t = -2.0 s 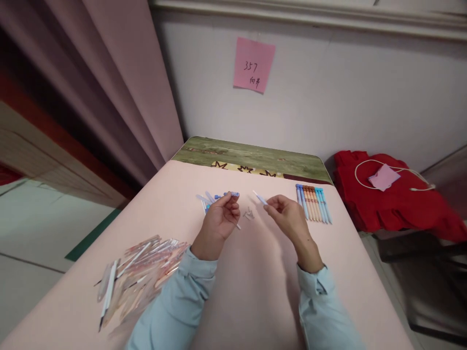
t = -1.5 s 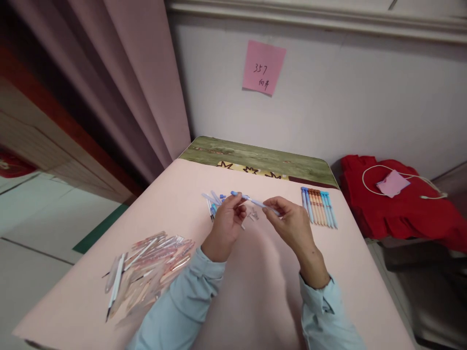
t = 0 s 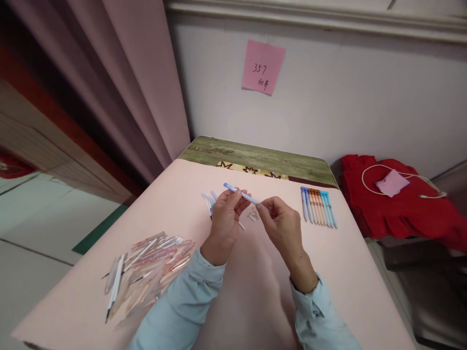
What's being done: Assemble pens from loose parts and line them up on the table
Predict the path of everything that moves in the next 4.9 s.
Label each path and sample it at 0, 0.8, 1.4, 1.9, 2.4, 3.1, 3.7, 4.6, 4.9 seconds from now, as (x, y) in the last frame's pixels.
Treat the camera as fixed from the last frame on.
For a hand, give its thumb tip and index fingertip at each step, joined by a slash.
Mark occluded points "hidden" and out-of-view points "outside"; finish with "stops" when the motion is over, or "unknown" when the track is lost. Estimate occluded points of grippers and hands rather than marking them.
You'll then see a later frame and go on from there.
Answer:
blue pen upper barrel: (233, 189) (233, 187) (238, 187) (242, 190) (243, 191) (254, 185) (245, 194) stops
lavender lower barrel with refill: (251, 199) (251, 199) (254, 203) (255, 204) (256, 206) (263, 197) (255, 204) stops
small blue pen topper: hidden hidden hidden hidden hidden (221, 198) (222, 196) (223, 193) (235, 192)
left hand: (242, 190)/(239, 191) (244, 190)/(240, 190) (248, 192)/(243, 191) (253, 196)/(248, 193) (252, 196)/(246, 193) (216, 187)/(212, 183) (217, 204)/(228, 201) (222, 197)/(227, 196) (235, 192)/(234, 189)

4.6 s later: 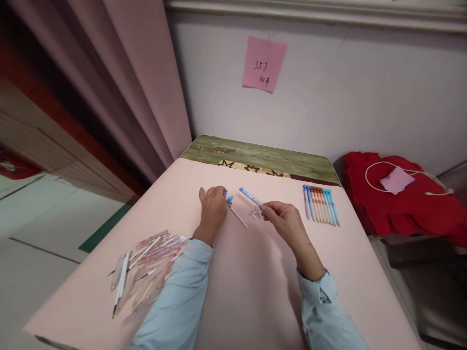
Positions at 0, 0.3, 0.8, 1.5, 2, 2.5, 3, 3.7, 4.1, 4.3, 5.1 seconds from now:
blue pen upper barrel: (246, 193) (246, 193) (249, 195) (246, 197) (244, 198) (242, 201) (251, 188) (301, 185) (302, 188) stops
lavender lower barrel with refill: (257, 202) (260, 201) (262, 202) (260, 203) (257, 204) (251, 210) (261, 199) (306, 195) (306, 195) (304, 206) (304, 206)
small blue pen topper: (225, 192) (237, 190) (235, 190) (235, 192) (236, 192) (236, 193) (247, 179) (301, 180) (302, 184) stops
left hand: (224, 196)/(229, 194) (237, 190)/(236, 187) (235, 189)/(237, 186) (235, 192)/(239, 189) (236, 191)/(235, 189) (238, 191)/(236, 188) (236, 186)/(232, 184) (238, 186)/(234, 186) (237, 187)/(233, 187) (236, 187)/(232, 187) (173, 174)/(173, 173)
right hand: (262, 207)/(259, 213) (265, 206)/(262, 205) (267, 206)/(265, 206) (265, 207)/(263, 208) (264, 209)/(261, 208) (255, 215)/(258, 219) (261, 206)/(263, 210) (308, 201)/(308, 204) (306, 200)/(306, 203) (307, 200)/(307, 203) (284, 196)/(286, 200)

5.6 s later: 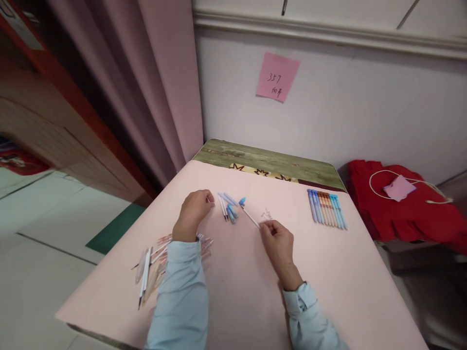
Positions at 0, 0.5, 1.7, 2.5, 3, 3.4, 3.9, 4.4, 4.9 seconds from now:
lavender pen lower barrel: (224, 198) (224, 198) (227, 198) (257, 202) (276, 202) (288, 206) (284, 206) stops
left hand: (212, 205)/(213, 205) (218, 202)/(221, 202) (218, 196)/(225, 194) (251, 203)/(252, 203) (254, 197)/(253, 187) (223, 203)/(224, 201) (233, 224)/(228, 207) (233, 222)/(229, 209) (233, 219)/(230, 205)
right hand: (263, 223)/(262, 229) (259, 223)/(259, 224) (261, 222)/(260, 225) (273, 214)/(273, 203) (282, 211)/(279, 208) (289, 210)/(284, 211) (284, 212)/(280, 211) stops

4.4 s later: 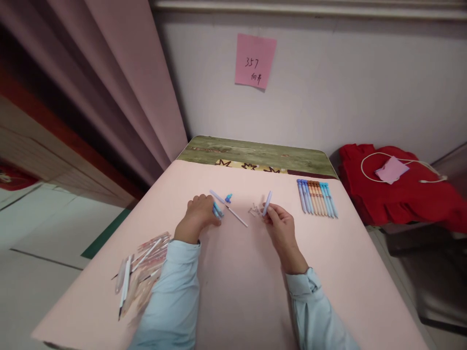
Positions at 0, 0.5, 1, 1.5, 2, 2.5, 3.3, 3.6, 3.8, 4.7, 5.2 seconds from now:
lavender pen lower barrel: (267, 202) (266, 202) (265, 203) (265, 203) (252, 206) (226, 217) (232, 216) stops
blue pen upper barrel with clip: (215, 210) (215, 210) (215, 210) (214, 208) (212, 200) (210, 192) (278, 198) (276, 199) (269, 200) (270, 203) (273, 203)
left hand: (217, 223)/(213, 209) (217, 220)/(213, 205) (214, 221)/(211, 207) (216, 221)/(212, 208) (213, 210)/(210, 197) (213, 199)/(207, 188) (238, 199)/(236, 185) (209, 188)/(208, 190) (204, 188)/(204, 190) (211, 199)/(217, 197) (210, 198)/(216, 198)
right hand: (269, 207)/(263, 206) (268, 207)/(262, 206) (266, 207)/(262, 207) (265, 208)/(262, 207) (252, 216)/(251, 214) (237, 223)/(233, 220) (276, 203)/(273, 203) (275, 203)/(273, 203) (267, 207)/(267, 204) (268, 210)/(267, 208) (271, 208)/(269, 206)

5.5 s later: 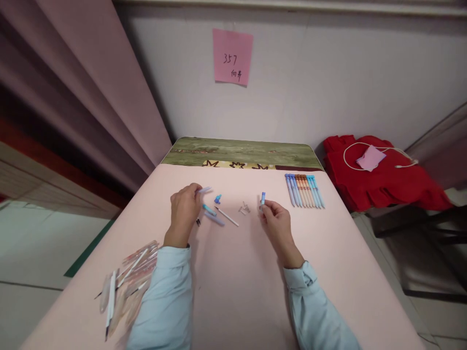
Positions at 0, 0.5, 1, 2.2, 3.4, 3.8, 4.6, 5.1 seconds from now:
lavender pen lower barrel: (205, 191) (228, 197) (231, 196) (258, 225) (250, 230) stops
blue pen upper barrel with clip: (263, 201) (264, 199) (259, 201) (275, 194) (207, 181) (200, 183) (240, 192) (245, 195)
small clear click part: hidden hidden hidden hidden hidden (251, 212) (257, 199) (256, 200)
left hand: (198, 194)/(203, 191) (224, 200)/(226, 194) (224, 199)/(226, 196) (251, 224)/(255, 225) (213, 181)/(213, 183) (202, 182)/(202, 182) (247, 195)/(245, 191) (251, 197)/(249, 198)

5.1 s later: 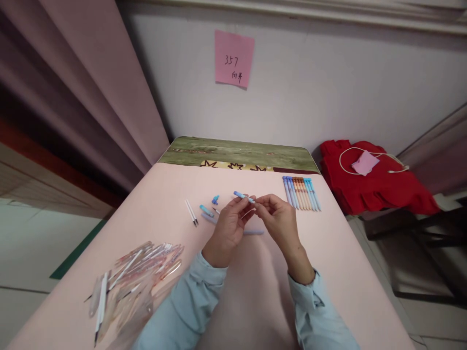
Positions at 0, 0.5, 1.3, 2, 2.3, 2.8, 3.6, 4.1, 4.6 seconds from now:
blue pen upper barrel with clip: (244, 196) (248, 200) (207, 183) (195, 181) (195, 182) (206, 184) (240, 197) stops
small clear click part: hidden hidden hidden (242, 206) (239, 210) (255, 192) (244, 196) stops
left hand: (250, 199)/(248, 199) (251, 200)/(250, 202) (206, 183)/(209, 180) (193, 182)/(194, 179) (193, 182)/(194, 180) (208, 185)/(207, 183) (242, 198)/(241, 198) stops
right hand: (255, 203)/(255, 205) (256, 203)/(256, 204) (254, 208)/(252, 210) (249, 209)/(245, 211) (244, 210)/(242, 212) (256, 194)/(256, 192) (248, 198)/(247, 196) (248, 199)/(248, 194) (251, 197)/(251, 196)

